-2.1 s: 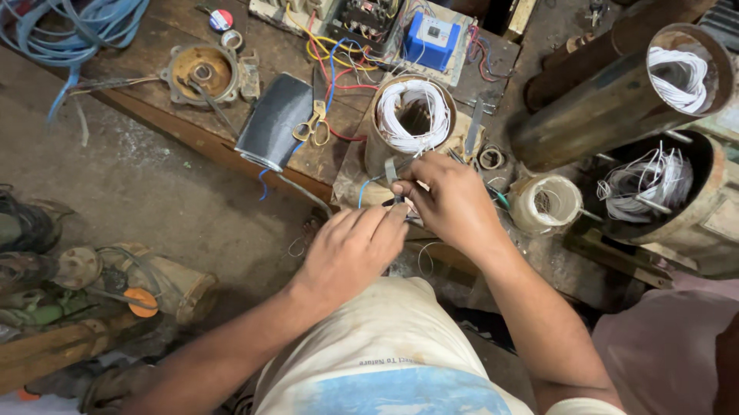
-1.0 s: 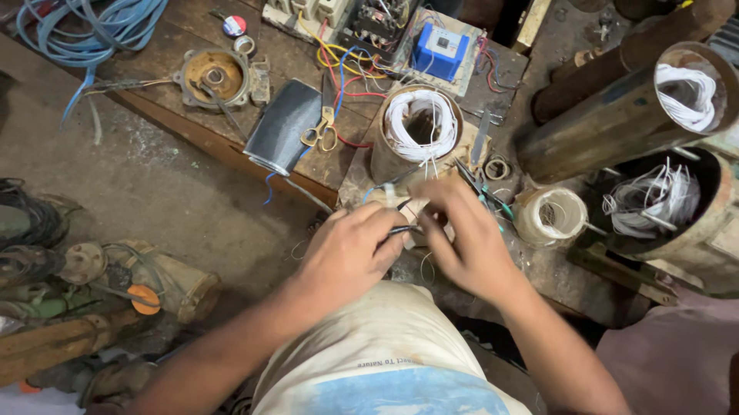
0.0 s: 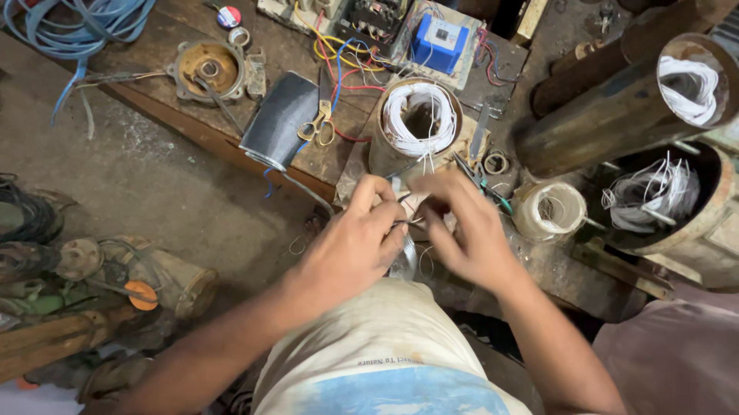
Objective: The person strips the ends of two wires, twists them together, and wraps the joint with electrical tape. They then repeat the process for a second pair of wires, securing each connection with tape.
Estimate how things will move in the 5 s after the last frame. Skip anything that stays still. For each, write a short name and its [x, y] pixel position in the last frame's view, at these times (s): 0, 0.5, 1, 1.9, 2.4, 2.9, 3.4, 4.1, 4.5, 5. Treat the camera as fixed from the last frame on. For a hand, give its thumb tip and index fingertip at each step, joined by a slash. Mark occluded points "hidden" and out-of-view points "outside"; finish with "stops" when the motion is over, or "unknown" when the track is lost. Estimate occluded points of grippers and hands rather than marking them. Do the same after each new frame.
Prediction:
grey cable with spliced wire ends: [402, 222] [409, 215] [408, 217] [391, 222] [407, 231] [399, 225] [396, 225] [387, 219] [395, 227] [398, 212]
grey strip of insulating tape: [408, 248] [415, 208] [422, 220] [432, 219] [412, 243] [431, 252] [420, 245] [410, 256] [399, 230] [402, 216]
right hand: [430, 226]/[421, 201] [424, 201]/[422, 190] [433, 205]/[423, 179] [443, 235]/[452, 222] [416, 243]/[417, 247] [440, 280]/[449, 232] [436, 265]/[430, 255] [441, 290]/[436, 263] [413, 242]/[411, 238] [409, 205]/[408, 195]

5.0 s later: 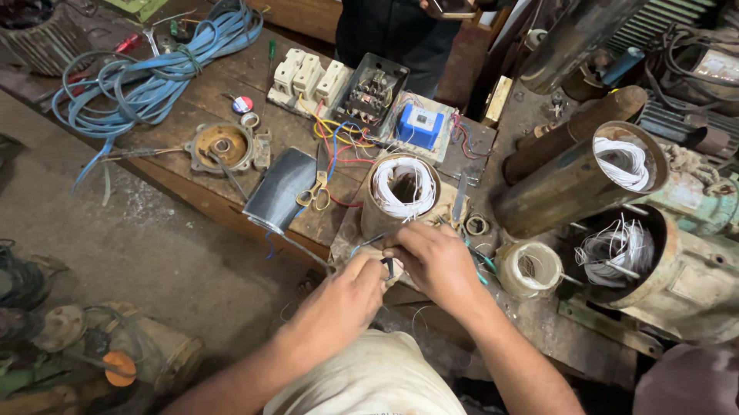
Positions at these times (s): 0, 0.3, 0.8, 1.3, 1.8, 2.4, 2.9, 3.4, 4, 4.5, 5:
grey cable with spliced wire ends: [385, 263] [385, 261] [386, 274] [390, 258] [390, 270] [392, 253] [383, 278] [391, 258] [383, 276] [391, 279] [389, 259]
grey strip of insulating tape: [388, 266] [389, 258] [412, 285] [411, 280] [410, 276] [409, 282] [409, 286] hidden hidden hidden hidden
left hand: [383, 287]/[379, 276] [390, 284]/[390, 273] [381, 285]/[387, 269] [393, 287]/[390, 263] [387, 279]/[389, 267] [397, 287]/[391, 270] [385, 291]/[386, 277] [393, 287]/[390, 269] [386, 289]/[383, 275] [384, 289]/[384, 277] [392, 284]/[393, 268]
right hand: [394, 257]/[393, 248] [392, 262]/[395, 252] [402, 290]/[404, 287] [399, 258]/[395, 242] [408, 294]/[408, 284] [409, 259]/[406, 245] [406, 297]/[405, 285] [415, 260]/[408, 246] [405, 287]/[400, 274] [405, 293]/[403, 285] [406, 258]/[401, 246]

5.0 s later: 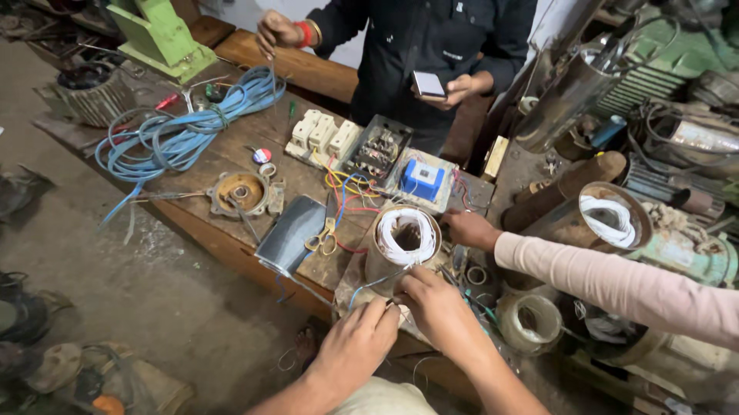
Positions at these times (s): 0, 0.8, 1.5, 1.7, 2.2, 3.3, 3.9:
grey cable with spliced wire ends: [390, 302] [393, 303] [392, 312] [388, 313] [383, 301] [378, 315] [387, 296]
left hand: [392, 327]/[394, 311] [388, 331]/[387, 316] [384, 322]/[386, 310] [381, 327]/[386, 315] [378, 320]/[377, 311] [380, 322]/[377, 314] [390, 324]/[387, 312]
right hand: [406, 302]/[402, 290] [418, 315]/[403, 299] [404, 337]/[404, 318] [405, 335]/[401, 317] [409, 310]/[396, 297] [398, 318]/[393, 312] [401, 297]/[397, 280]

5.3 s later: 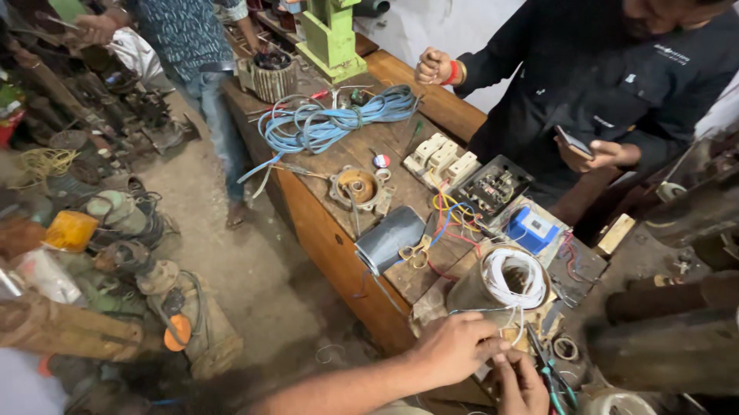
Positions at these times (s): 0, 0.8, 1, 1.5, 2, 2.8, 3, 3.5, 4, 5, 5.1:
black electrical tape roll: [565, 348] [565, 348] [565, 348] [565, 348] [568, 347] [456, 388] [452, 388] [458, 400] [570, 368] [484, 393] [480, 381]
grey cable with spliced wire ends: [497, 349] [483, 335] [472, 333] [459, 331] [457, 329] [455, 329] [461, 329] [472, 330] [489, 316] [469, 323] [478, 319]
left hand: [505, 347]/[490, 343] [461, 345]/[477, 321] [450, 334]/[455, 320] [448, 335]/[454, 322] [444, 341]/[451, 339] [459, 358]/[460, 351] [466, 359]/[465, 351] [471, 362]/[473, 350] [491, 324]/[493, 313] [463, 327]/[470, 318] [470, 322]/[473, 316]
right hand: [493, 349]/[491, 346] [489, 357]/[495, 327] [516, 358]/[510, 341] [613, 345]/[600, 342] [577, 335]/[576, 335] [472, 382]/[478, 382] [475, 387]/[489, 387] [467, 395]/[483, 359] [602, 358]/[580, 324] [523, 381]/[516, 364] [518, 373]/[507, 356]

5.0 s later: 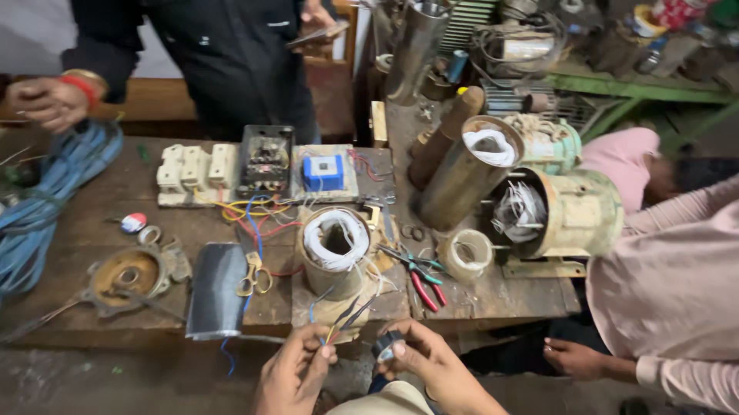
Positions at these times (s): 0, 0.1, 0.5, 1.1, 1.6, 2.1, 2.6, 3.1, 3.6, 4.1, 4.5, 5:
black electrical tape roll: [388, 345] [376, 343] [357, 337] [351, 336] [355, 340] [351, 345] [337, 336] [339, 321] [323, 322] [356, 353] [329, 320] [349, 325]
left hand: [326, 347]/[326, 330] [325, 344]/[324, 333] [318, 347]/[315, 333] [326, 348]/[327, 329] [335, 349]/[339, 333] [332, 353]/[339, 334] [330, 365]/[327, 347] [330, 353]/[325, 345] [334, 343]/[325, 344] [335, 351]/[334, 335] [335, 336]/[328, 345] [352, 348]/[339, 339]
right hand: [395, 348]/[383, 334] [387, 348]/[372, 337] [366, 355]/[364, 354] [355, 353]/[356, 351] [406, 414]/[426, 347] [361, 364]/[366, 330] [359, 366]/[338, 346] [352, 348]/[351, 333] [364, 348]/[359, 332] [365, 350]/[374, 373] [368, 352]/[360, 329] [376, 337]/[357, 329]

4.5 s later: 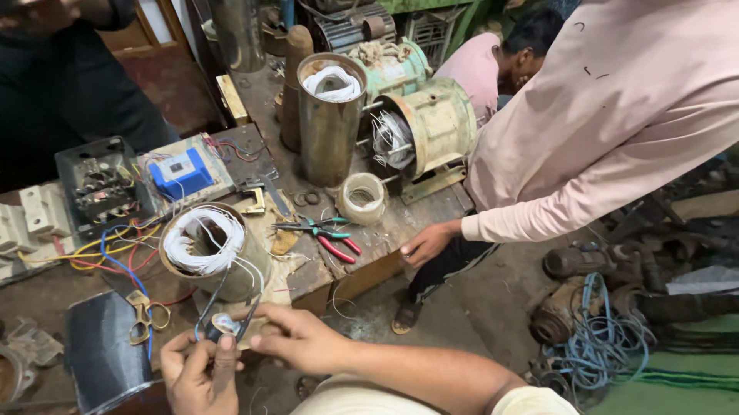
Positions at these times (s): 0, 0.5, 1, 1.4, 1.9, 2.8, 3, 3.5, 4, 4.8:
black electrical tape roll: [224, 326] [229, 325] [256, 350] [205, 341] [233, 326] [209, 334] [244, 339] [210, 329] [214, 350] [245, 327]
grey cable with spliced wire ends: [236, 334] [220, 334] [231, 353] [230, 342] [227, 341] [223, 342] [210, 347] [223, 339] [202, 352] [201, 347]
left hand: [230, 340]/[229, 351] [243, 344]/[228, 343] [230, 357]/[220, 358] [227, 353]/[212, 347] [221, 357]/[216, 354] [212, 346]/[202, 354] [214, 354]/[204, 348] [217, 346]/[205, 352] [202, 373]/[194, 356] [202, 345]/[193, 353]
right hand: [254, 342]/[241, 323] [259, 323]/[239, 324] [264, 345]/[269, 342] [266, 323]/[260, 315] [253, 337]/[259, 327] [242, 336]/[242, 327] [263, 324]/[255, 345] [243, 333]/[239, 321] [237, 329]/[216, 345] [254, 307]/[264, 332]

